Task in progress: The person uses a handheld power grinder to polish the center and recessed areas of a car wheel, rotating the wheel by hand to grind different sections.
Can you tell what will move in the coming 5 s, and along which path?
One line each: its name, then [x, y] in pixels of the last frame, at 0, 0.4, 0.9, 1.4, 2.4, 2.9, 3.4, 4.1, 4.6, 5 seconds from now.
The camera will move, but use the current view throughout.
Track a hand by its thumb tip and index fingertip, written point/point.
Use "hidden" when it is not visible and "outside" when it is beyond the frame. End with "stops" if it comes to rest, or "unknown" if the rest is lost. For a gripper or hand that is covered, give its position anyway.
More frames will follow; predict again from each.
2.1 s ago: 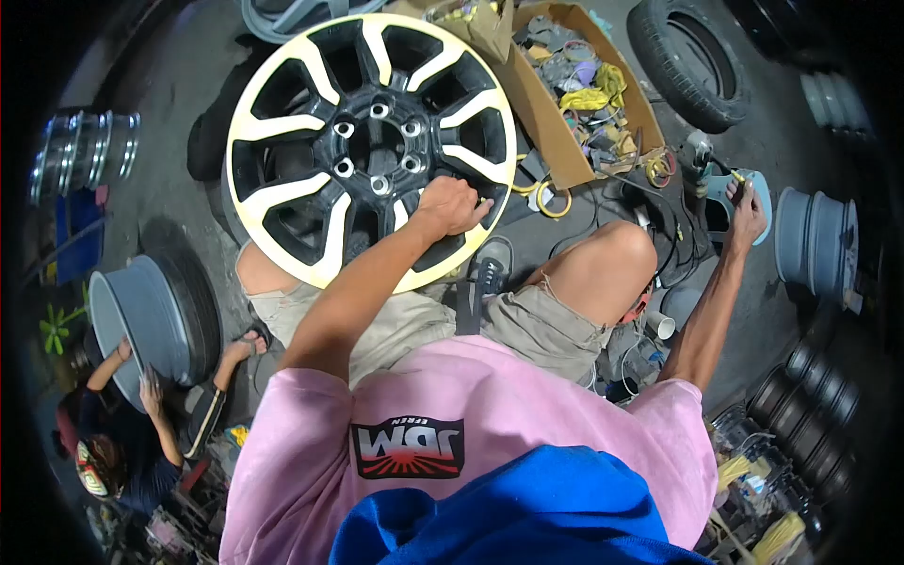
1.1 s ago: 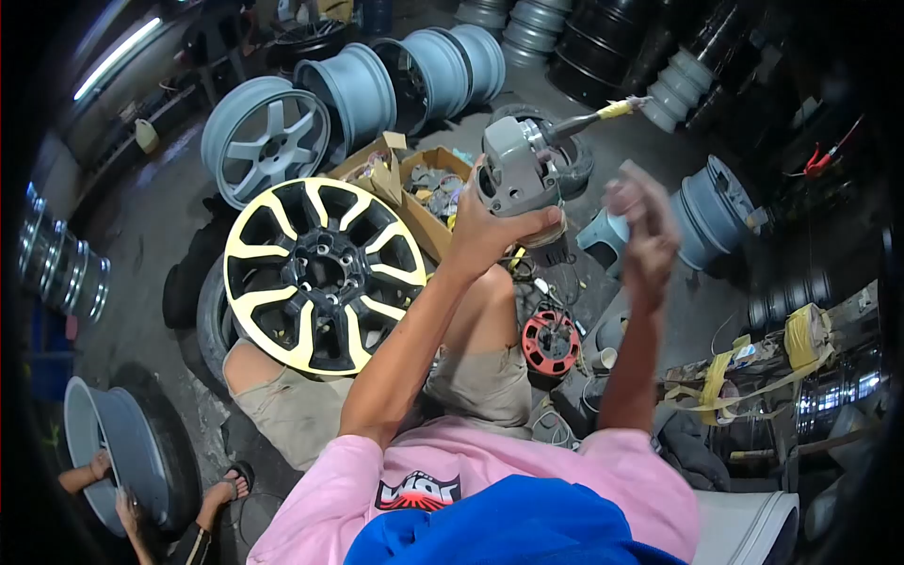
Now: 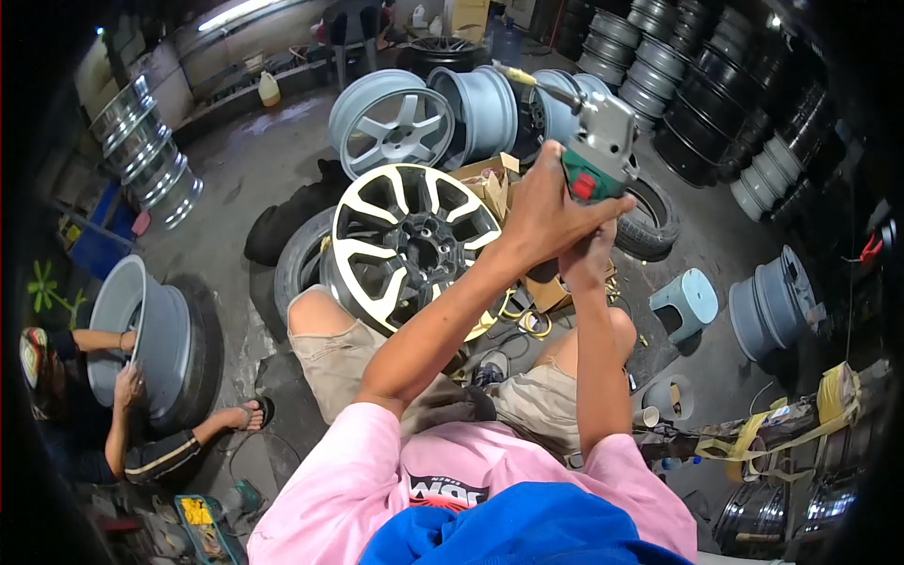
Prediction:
green and silver power grinder: [590, 177] [562, 230] [521, 260] [502, 275] [471, 264] [471, 266] [474, 267] [474, 270] [477, 267] [469, 267]
left hand: [627, 209]/[574, 162] [562, 237]/[561, 240] [514, 265]/[520, 263] [510, 276]/[515, 279] [485, 269]/[488, 268] [484, 269]/[487, 268] [487, 273]/[489, 270] [487, 277]/[488, 273] [490, 272]/[492, 270] [482, 272]/[485, 267]
right hand: [599, 199]/[583, 172] [534, 269]/[549, 239] [489, 294]/[516, 262] [485, 309]/[506, 283] [465, 290]/[481, 260] stops

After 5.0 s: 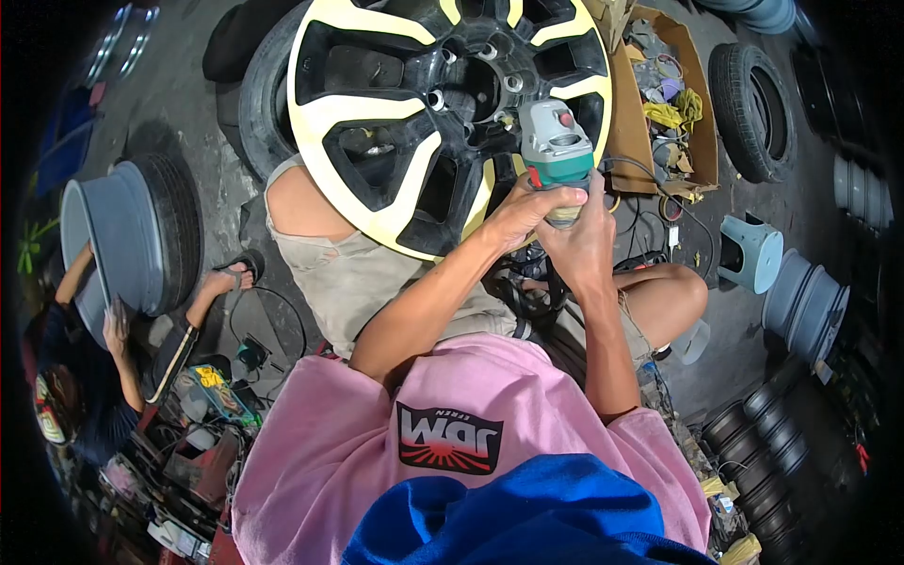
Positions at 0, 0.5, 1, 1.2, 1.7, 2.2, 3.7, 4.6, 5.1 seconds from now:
green and silver power grinder: [559, 167] [564, 167] [565, 169] [564, 166] [565, 174] [571, 168] [559, 164] [592, 218] [533, 183]
left hand: [580, 196]/[585, 175] [585, 192]/[588, 174] [585, 197]/[590, 178] [586, 194]/[590, 177] [584, 202]/[586, 185] [592, 198]/[593, 181] [577, 191]/[581, 173] [610, 262]/[615, 216] [557, 215]/[560, 185]
right hand: [541, 210]/[582, 167] [542, 206]/[581, 167] [543, 212]/[581, 169] [543, 211]/[583, 168] [536, 213]/[576, 177] [540, 212]/[582, 176] [535, 209]/[581, 164] [552, 249]/[603, 200] [513, 222]/[551, 193]

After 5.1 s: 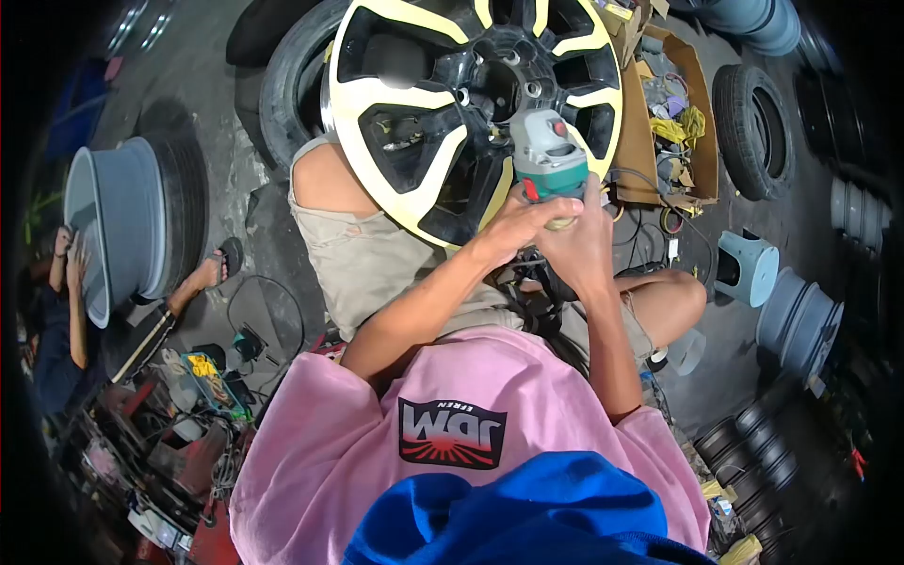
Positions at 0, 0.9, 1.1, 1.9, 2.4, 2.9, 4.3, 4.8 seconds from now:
green and silver power grinder: [554, 178] [541, 181] [539, 180] [552, 174] [553, 177] [553, 178] [582, 198] [545, 170]
left hand: [576, 208]/[577, 182] [562, 208]/[560, 181] [560, 207]/[560, 183] [574, 201]/[575, 182] [575, 206]/[576, 189] [576, 208]/[578, 186] [605, 230]/[602, 208] [570, 192]/[567, 181]
right hand: [534, 213]/[571, 188] [532, 212]/[565, 181] [533, 212]/[567, 181] [538, 213]/[570, 183] [533, 214]/[567, 189] [536, 213]/[571, 188] [554, 229]/[586, 199] [534, 207]/[566, 183]

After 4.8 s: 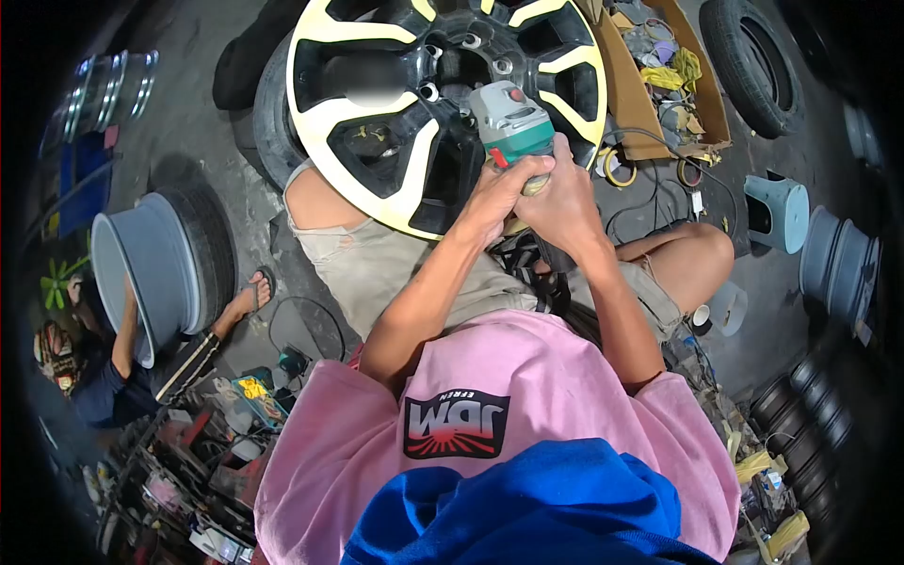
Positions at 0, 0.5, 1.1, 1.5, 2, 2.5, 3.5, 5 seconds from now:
green and silver power grinder: [520, 144] [534, 155] [578, 139] [527, 121] [485, 106] [488, 113] [476, 108] [490, 118]
left hand: [548, 161]/[548, 150] [563, 180]/[561, 161] [607, 177]/[600, 145] [563, 144]/[561, 120] [516, 120]/[518, 105] [518, 128]/[523, 112] [502, 117]/[508, 101] [520, 136]/[524, 115]
right hand: [516, 183]/[545, 152] [525, 197]/[550, 165] [549, 165]/[579, 117] [519, 153]/[540, 108] [487, 140]/[511, 102] [487, 147]/[511, 111] [480, 139]/[503, 102] [490, 151]/[512, 113]

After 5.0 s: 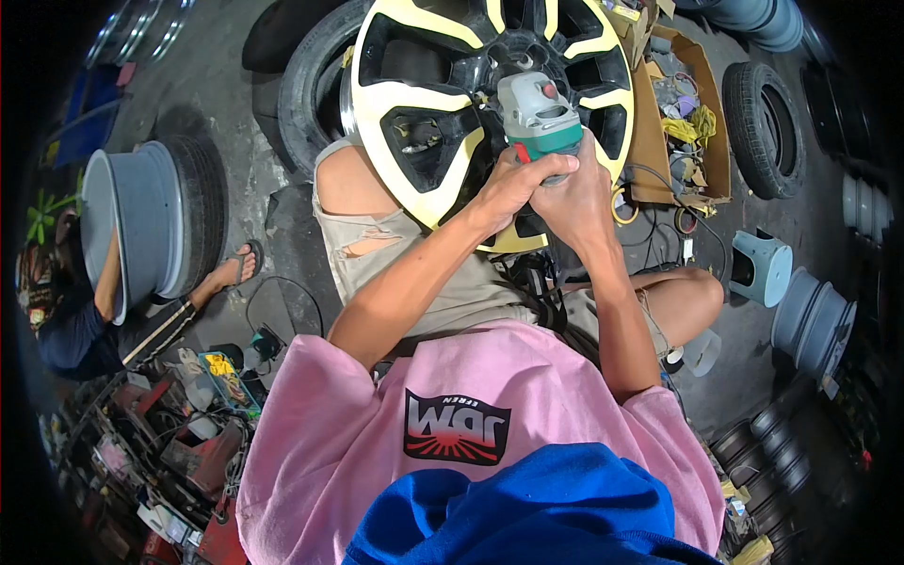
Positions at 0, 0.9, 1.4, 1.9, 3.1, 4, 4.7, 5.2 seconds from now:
black and yellow wheel rim: [510, 96] [510, 96] [510, 96] [509, 96] [475, 86] [533, 136] [551, 145] [553, 147]
green and silver power grinder: [544, 140] [617, 180] [716, 219] [716, 245] [706, 236] [656, 250] [638, 222] [636, 221]
left hand: [571, 164]/[572, 144] [621, 216]/[614, 178] [570, 279]/[555, 270] [529, 233]/[532, 215] outside [512, 17]/outside [558, 37]/[523, 13] [560, 43]/[524, 18]
right hand: [537, 170]/[564, 141] [584, 199]/[613, 164] [721, 213]/[706, 195] [722, 235]/[708, 215] [698, 232]/[695, 210] [628, 255]/[661, 226] [613, 228]/[645, 208] [612, 226]/[644, 207]

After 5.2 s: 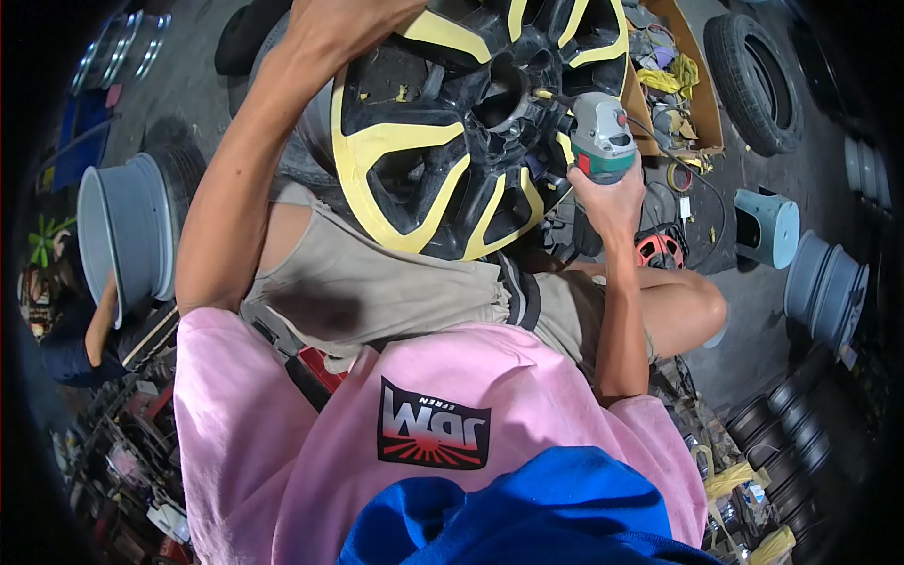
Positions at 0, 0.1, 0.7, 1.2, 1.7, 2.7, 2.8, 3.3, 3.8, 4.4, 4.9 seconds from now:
green and silver power grinder: [603, 161] [600, 161] [605, 162] [596, 160] [591, 160] [591, 163] [591, 162] [590, 160] [580, 151] [587, 159] [586, 163]
right hand: [575, 168]/[612, 146] [572, 168]/[608, 140] [576, 169]/[614, 147] [568, 167]/[602, 146] [560, 167]/[601, 149] [559, 167]/[596, 147] [560, 165]/[598, 146] [557, 164]/[591, 145] [548, 157]/[592, 141] [555, 162]/[592, 144] [554, 166]/[592, 145]

